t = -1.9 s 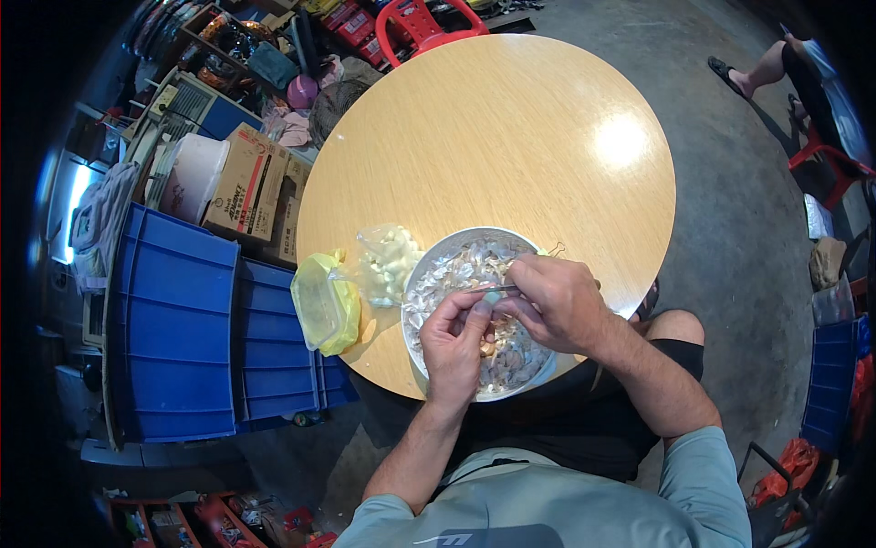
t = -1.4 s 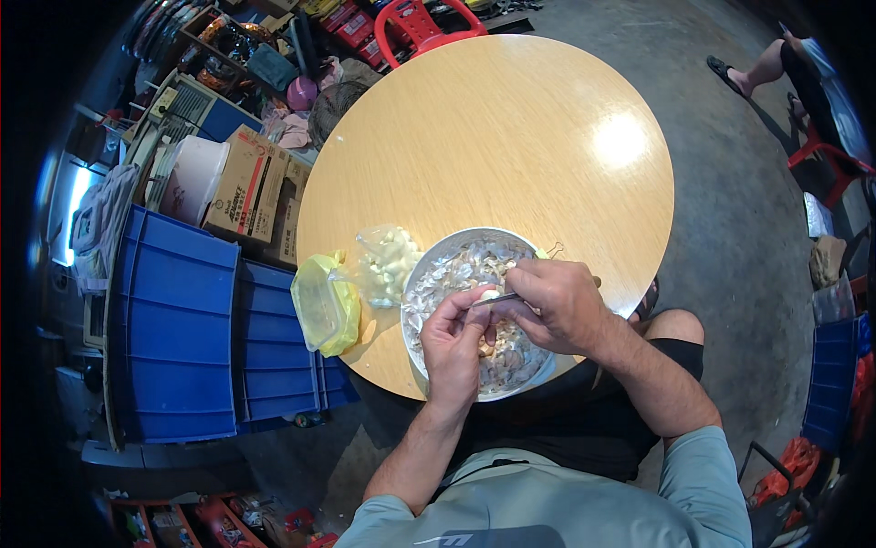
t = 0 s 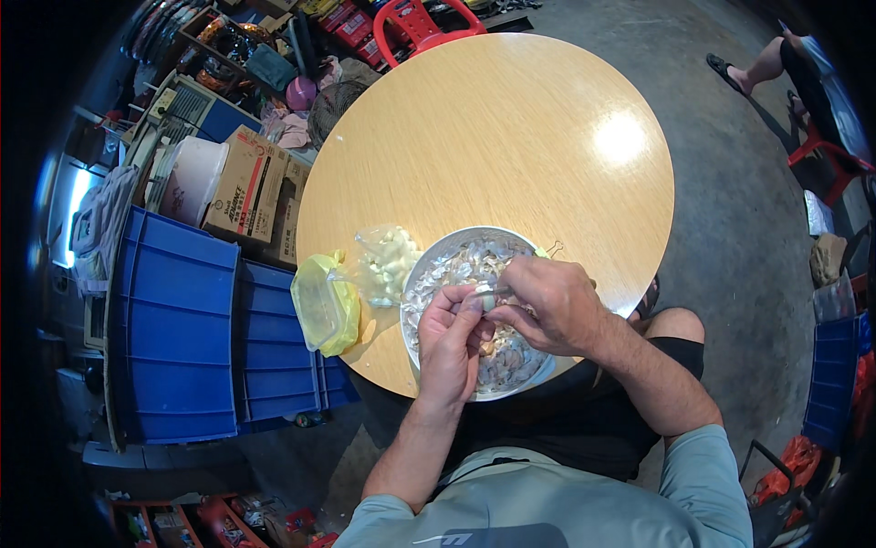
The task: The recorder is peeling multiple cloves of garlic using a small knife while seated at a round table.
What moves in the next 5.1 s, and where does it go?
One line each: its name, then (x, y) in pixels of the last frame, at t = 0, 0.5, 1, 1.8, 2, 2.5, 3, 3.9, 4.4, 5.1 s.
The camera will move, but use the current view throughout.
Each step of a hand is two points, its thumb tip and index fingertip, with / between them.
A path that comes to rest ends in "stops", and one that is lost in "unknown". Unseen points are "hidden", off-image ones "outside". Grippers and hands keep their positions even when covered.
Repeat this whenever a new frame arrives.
left hand: (475, 297)/(475, 290) (474, 299)/(477, 288) (479, 301)/(481, 280) (469, 297)/(474, 281) (471, 303)/(477, 284) (468, 303)/(479, 286) (476, 302)/(491, 299) (473, 301)/(483, 304) (472, 303)/(481, 306) (454, 293)/(478, 299)

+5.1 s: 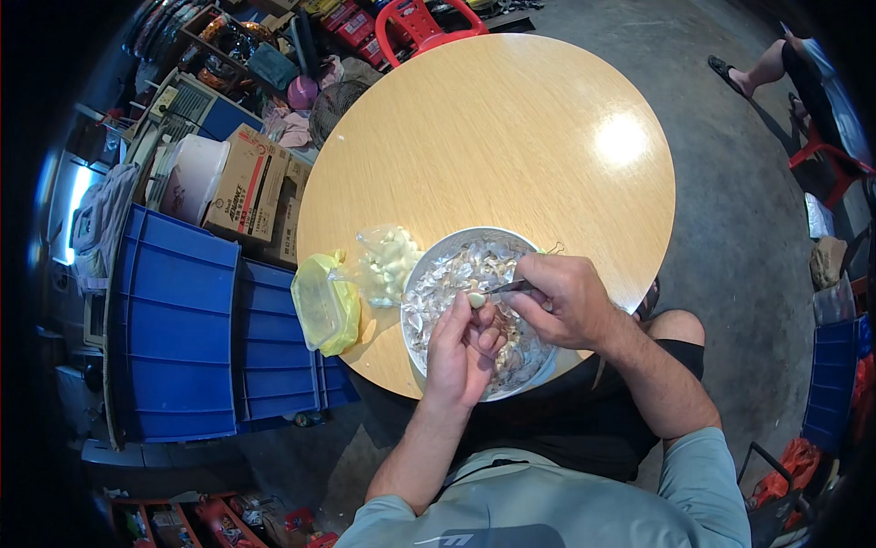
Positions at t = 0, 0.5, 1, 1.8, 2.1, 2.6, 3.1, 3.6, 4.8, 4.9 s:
pale garlic clove: (476, 300) (479, 299) (484, 298) (488, 304) (489, 306) (490, 308) (495, 312) (495, 314) (484, 300) (485, 300)
left hand: (456, 294)/(479, 300) (476, 306)/(471, 288) (479, 305)/(475, 288) (486, 310)/(480, 290) (486, 312)/(483, 295) (487, 316)/(478, 295) (494, 321)/(485, 297) (493, 323)/(482, 296) (487, 313)/(471, 280) (489, 313)/(474, 280)
right hand: (511, 303)/(530, 290) (517, 290)/(530, 277) (503, 306)/(517, 287) (508, 304)/(524, 292) (515, 291)/(530, 284) (512, 304)/(510, 289) (517, 311)/(526, 299) (521, 304)/(523, 291) stops

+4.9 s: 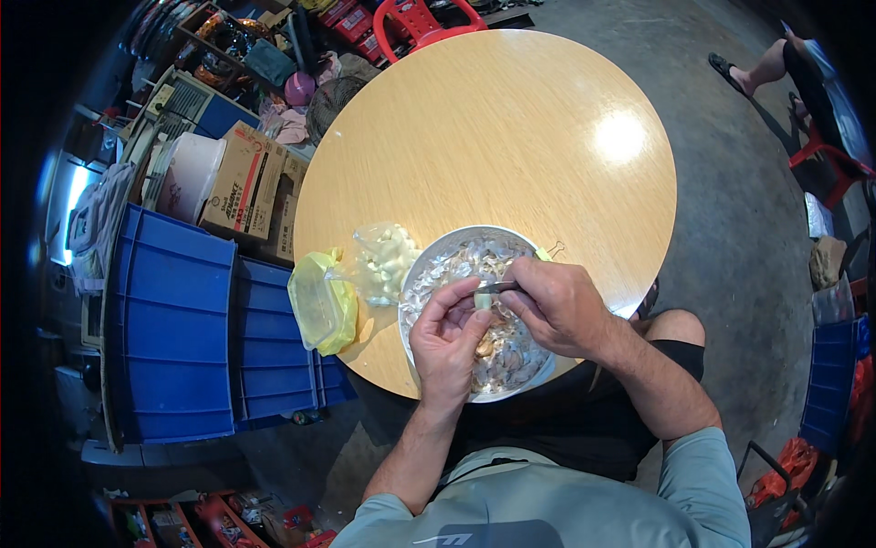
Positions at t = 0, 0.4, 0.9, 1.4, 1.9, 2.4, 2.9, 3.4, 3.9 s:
small paring knife: (508, 286) (509, 294) (512, 288) (509, 287) (510, 289) (513, 274) (521, 270) (523, 266) (526, 249)
pale garlic clove: (483, 300) (486, 297) (479, 292) (483, 299) (489, 296) (487, 301) (401, 325) hidden hidden
left hand: (488, 313)/(472, 280) (491, 316)/(475, 285) (474, 302)/(472, 278) (475, 303)/(474, 285) (487, 308)/(481, 275) (485, 312)/(483, 279) (423, 302)/(414, 282) (361, 259)/(355, 239) (476, 331)/(481, 324)
right hand: (507, 297)/(517, 287) (500, 310)/(521, 295) (506, 314)/(518, 304) (511, 305)/(521, 289) (509, 304)/(519, 288) (518, 287)/(529, 278) (520, 284)/(532, 275) (522, 281)/(532, 273) (538, 261)/(538, 257)

